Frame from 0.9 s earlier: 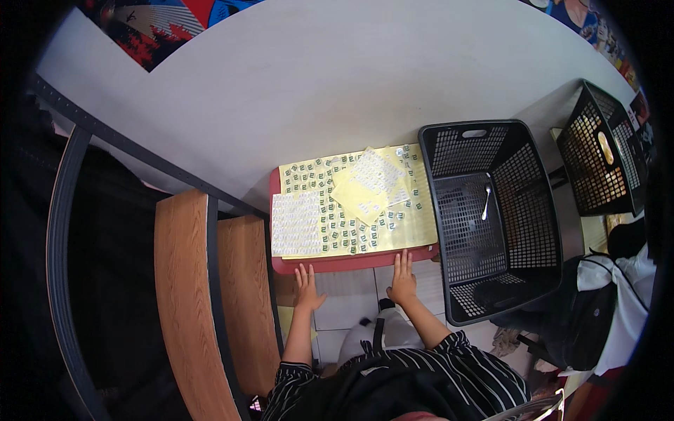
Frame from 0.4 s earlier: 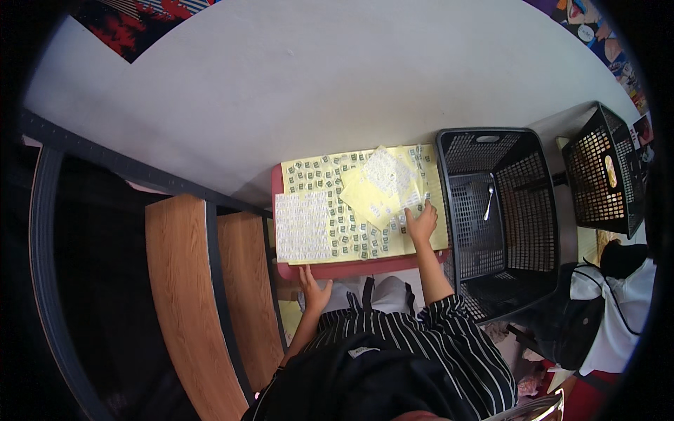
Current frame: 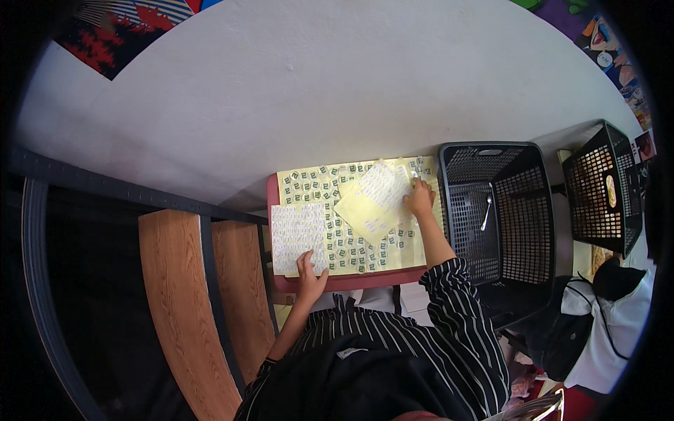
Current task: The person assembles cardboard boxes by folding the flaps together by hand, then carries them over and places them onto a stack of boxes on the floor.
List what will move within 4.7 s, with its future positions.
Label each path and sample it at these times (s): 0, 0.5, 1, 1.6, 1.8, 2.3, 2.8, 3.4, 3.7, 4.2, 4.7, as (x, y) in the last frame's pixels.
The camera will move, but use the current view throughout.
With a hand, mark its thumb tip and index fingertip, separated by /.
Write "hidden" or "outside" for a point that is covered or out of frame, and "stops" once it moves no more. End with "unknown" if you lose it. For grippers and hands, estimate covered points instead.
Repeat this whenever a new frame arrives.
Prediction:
bunch of yellow sticker sheets: (375, 200) (379, 204) (375, 200) (382, 206) (365, 220) (332, 267) (328, 245) (294, 236) (297, 238) (298, 240) (302, 256)
left hand: (326, 271)/(312, 251) (354, 255)/(341, 238) (353, 252)/(337, 237) (345, 256)/(333, 245) (345, 253)/(345, 237) (316, 280)/(281, 257) (315, 270)/(307, 255) (277, 252)/(272, 242) (283, 253)/(275, 242) (286, 256)/(265, 242) (248, 278)/(245, 262)
right hand: (407, 197)/(416, 180) (413, 212)/(420, 206) (410, 206)/(414, 198) (419, 205)/(420, 200) (415, 218)/(418, 203) (358, 255)/(341, 255) (345, 212)/(350, 191) (420, 236)/(425, 225) (428, 253)/(434, 244) (426, 268)/(431, 260) (464, 280)/(465, 274)

